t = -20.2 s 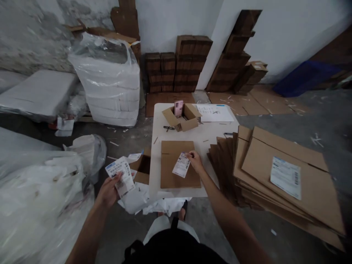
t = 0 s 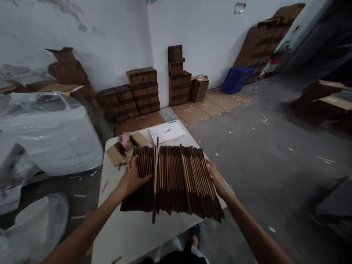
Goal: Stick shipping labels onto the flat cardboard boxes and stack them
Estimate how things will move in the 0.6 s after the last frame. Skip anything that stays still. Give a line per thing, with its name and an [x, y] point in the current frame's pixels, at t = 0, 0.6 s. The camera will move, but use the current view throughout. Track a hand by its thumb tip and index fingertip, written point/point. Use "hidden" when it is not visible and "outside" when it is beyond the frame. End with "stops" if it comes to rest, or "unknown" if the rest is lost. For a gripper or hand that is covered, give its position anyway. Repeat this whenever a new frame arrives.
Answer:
stack of flat cardboard boxes: [172, 180] [161, 181]
left hand: [150, 172]/[137, 154] [140, 170]/[131, 156]
right hand: [206, 165]/[203, 159] [190, 167]/[193, 160]

